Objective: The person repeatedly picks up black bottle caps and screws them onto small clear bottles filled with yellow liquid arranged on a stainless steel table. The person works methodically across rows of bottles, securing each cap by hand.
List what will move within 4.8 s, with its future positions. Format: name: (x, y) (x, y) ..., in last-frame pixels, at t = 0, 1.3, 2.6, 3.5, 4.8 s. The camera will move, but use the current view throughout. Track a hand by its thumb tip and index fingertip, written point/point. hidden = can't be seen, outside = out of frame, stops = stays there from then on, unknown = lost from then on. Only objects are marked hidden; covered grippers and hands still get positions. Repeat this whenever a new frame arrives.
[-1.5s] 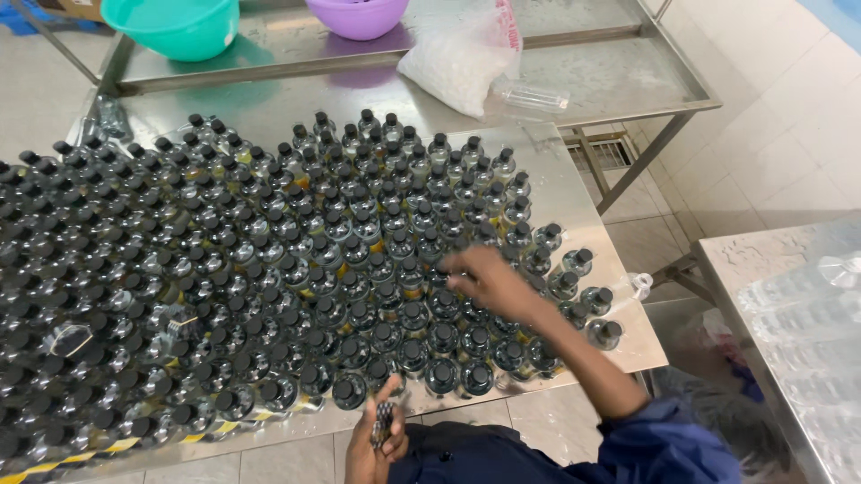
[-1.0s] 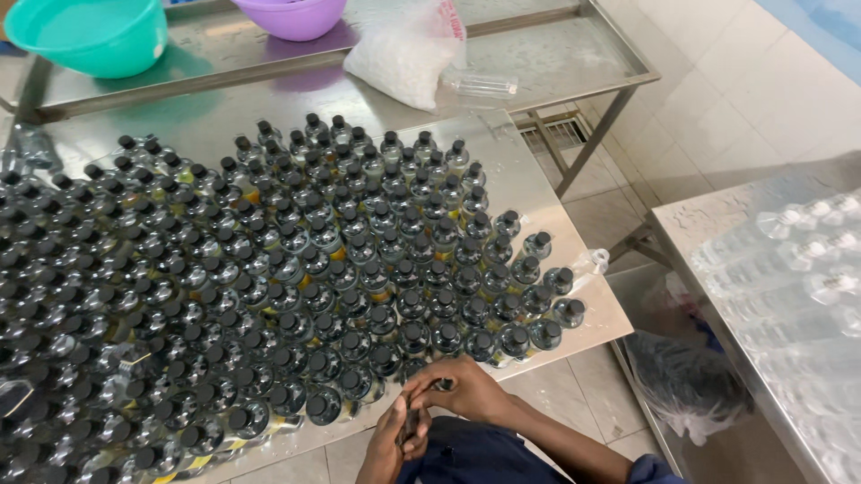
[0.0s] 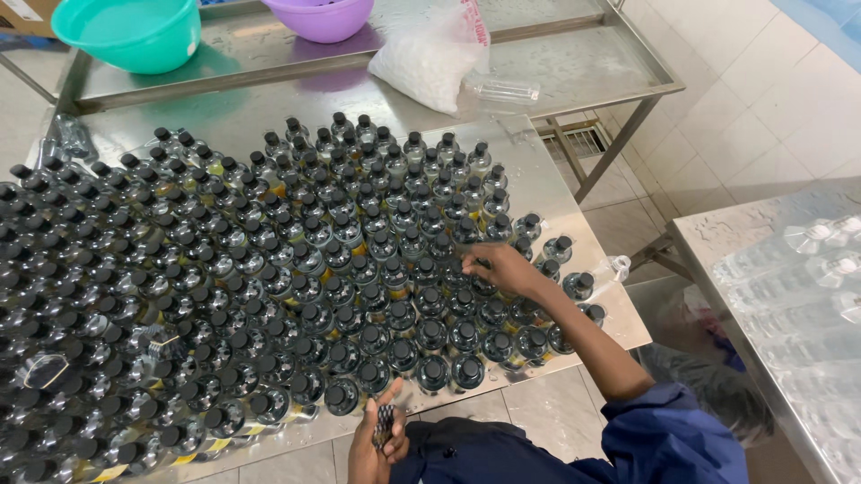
stack of black patterned cap seals: (383, 425) (409, 401) (364, 415) (417, 448) (391, 425)
left hand: (371, 400)/(397, 383) (398, 377)/(422, 363) (355, 392)/(385, 379) (419, 418)/(446, 414) (377, 401)/(399, 380)
right hand: (466, 270)/(463, 267) (460, 303)/(447, 298) (464, 308)/(452, 289) (419, 431)/(421, 410) (469, 340)/(460, 321)

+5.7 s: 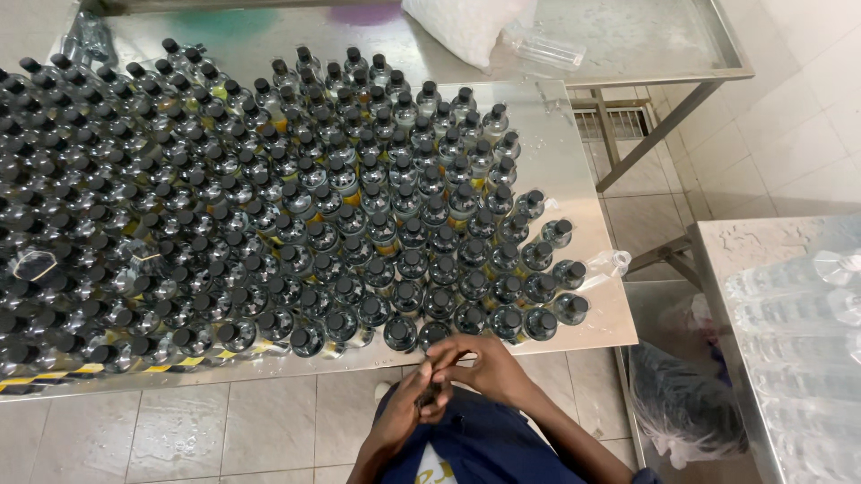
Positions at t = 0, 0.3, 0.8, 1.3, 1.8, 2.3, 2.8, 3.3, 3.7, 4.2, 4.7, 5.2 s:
stack of black patterned cap seals: (429, 394) (428, 390) (372, 396) (350, 409) (328, 422) (308, 431) (311, 429) (338, 432) (345, 393) (352, 386) (380, 382) (381, 383)
black cap seal: hidden (443, 363) (434, 331) (445, 337) (441, 336) (435, 333) (415, 350) hidden hidden hidden hidden hidden
left hand: (427, 361)/(441, 383) (426, 362)/(456, 365) (362, 372)/(393, 357) (343, 382)/(380, 371) (320, 396)/(360, 383) (299, 406)/(342, 392) (304, 406)/(343, 384) (339, 403)/(373, 405) (338, 370)/(371, 353) (341, 364)/(373, 348) (375, 358)/(397, 328) (378, 359)/(394, 333)
right hand: (435, 374)/(428, 355) (442, 367)/(435, 350) (435, 334)/(427, 326) (438, 346)/(442, 347) (433, 345)/(435, 340) (435, 347)/(435, 322) (404, 370)/(407, 333) (344, 412)/(337, 392) (383, 333)/(377, 320) (398, 335)/(394, 334) (405, 338)/(404, 337) (399, 346)/(399, 339)

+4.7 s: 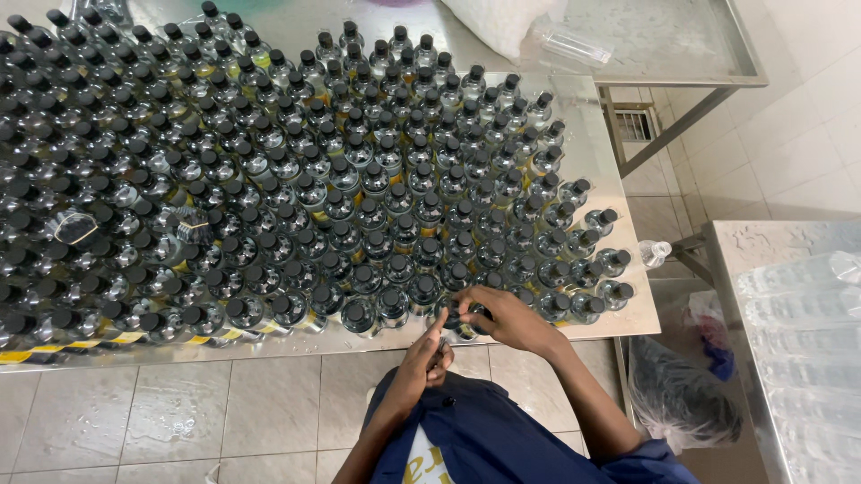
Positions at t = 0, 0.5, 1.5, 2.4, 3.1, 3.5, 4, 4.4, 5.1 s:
stack of black patterned cap seals: (435, 359) (432, 360) (412, 377) (400, 365) (408, 355) (421, 362) (418, 341) (402, 349) (397, 354)
black cap seal: hidden hidden hidden hidden hidden (453, 322) (466, 236) (470, 233) (463, 237)
left hand: (435, 334)/(447, 308) (432, 337)/(442, 312) (417, 338)/(431, 355) (393, 342)/(420, 326) (400, 330)/(424, 310) (420, 330)/(448, 313) (410, 323)/(437, 308) (393, 332)/(420, 316) (387, 337)/(415, 322)
right hand: (463, 316)/(462, 315) (455, 323)/(454, 317) (421, 357)/(415, 339) (465, 269)/(451, 260) (447, 303)/(440, 283) (429, 340)/(415, 317) (461, 236)/(452, 228) (466, 240)/(459, 232) (467, 249)/(456, 233)

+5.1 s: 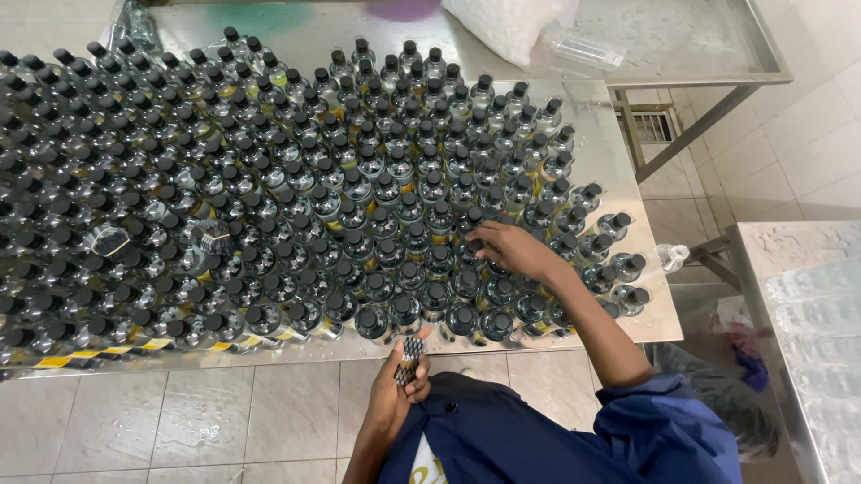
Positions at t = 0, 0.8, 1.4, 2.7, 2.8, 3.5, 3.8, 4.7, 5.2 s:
stack of black patterned cap seals: (409, 360) (405, 373) (344, 407) (374, 356) (379, 352) (424, 330) (420, 320) (333, 328) (327, 325)
black cap seal: hidden (441, 343) (474, 207) (482, 211) (480, 210) hidden hidden hidden hidden
black cap seal: hidden hidden hidden hidden hidden (452, 294) (455, 268) (464, 143) (467, 148)
left hand: (399, 343)/(427, 328) (403, 346)/(425, 361) (340, 382)/(374, 363) (368, 334)/(399, 323) (373, 330)/(404, 319) (423, 302)/(436, 315) (414, 296)/(444, 285) (324, 304)/(352, 293) (318, 299)/(347, 287)
right hand: (477, 255)/(466, 240) (416, 354)/(402, 340) (475, 199)/(467, 189) (479, 220)/(478, 213) (480, 223)/(477, 210) (431, 309)/(416, 293) (438, 286)/(422, 275) (465, 141)/(460, 138) (469, 145)/(456, 145)

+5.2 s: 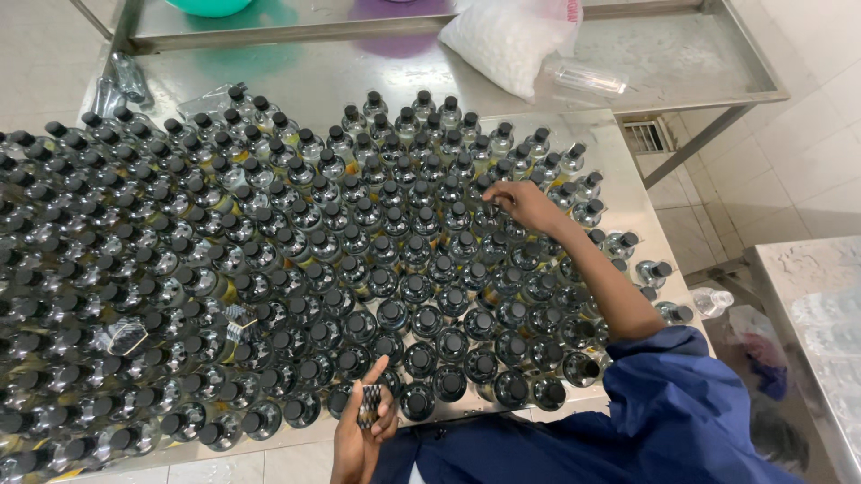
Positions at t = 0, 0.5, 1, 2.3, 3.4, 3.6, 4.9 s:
stack of black patterned cap seals: (369, 406) (368, 406) (416, 382) (410, 398) (481, 446) (491, 458) (398, 449)
black cap seal: hidden hidden (454, 331) (510, 236) hidden hidden hidden
black cap seal: hidden hidden hidden hidden (522, 413) (526, 428) (493, 362)
left hand: (357, 381)/(382, 359) (355, 382)/(381, 358) (404, 361)/(427, 333) (401, 374)/(427, 353) (479, 415)/(498, 410) (497, 429)/(511, 391) (391, 426)/(424, 405)
right hand: (498, 199)/(483, 199) (487, 218)/(482, 201) (438, 362)/(420, 340) (501, 242)/(500, 236) (495, 430)/(494, 415) (500, 440)/(493, 420) (489, 370)/(488, 373)

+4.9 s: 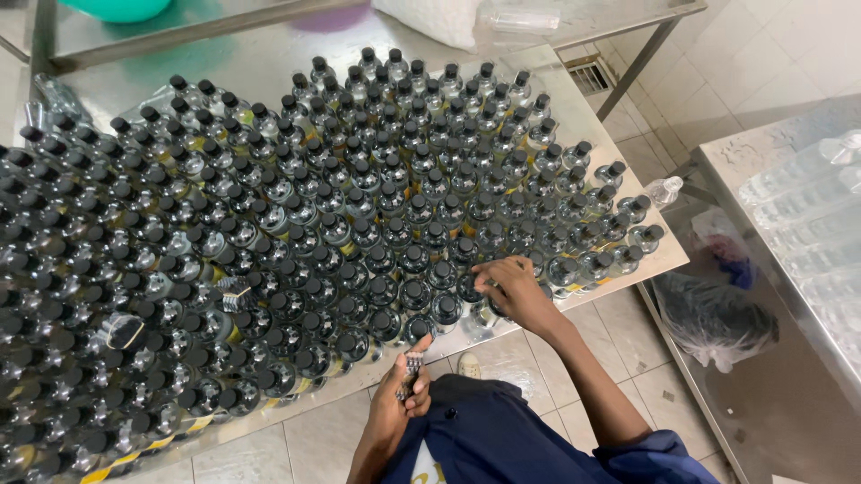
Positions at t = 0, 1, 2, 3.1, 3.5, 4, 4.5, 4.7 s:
stack of black patterned cap seals: (410, 378) (437, 373) (419, 349) (411, 352) stops
black cap seal: hidden (470, 336) (471, 247) (462, 234) (473, 232) (476, 235) hidden hidden
left hand: (400, 357)/(427, 338) (436, 341)/(459, 319) (408, 326)/(431, 309) (400, 329)/(425, 314) stops
right hand: (479, 288)/(479, 290) (444, 352)/(433, 330) (469, 255)/(465, 251) (456, 239)/(446, 230) (464, 236)/(453, 233) (470, 245)/(466, 243) (469, 255)/(456, 233) (465, 257)/(450, 235)

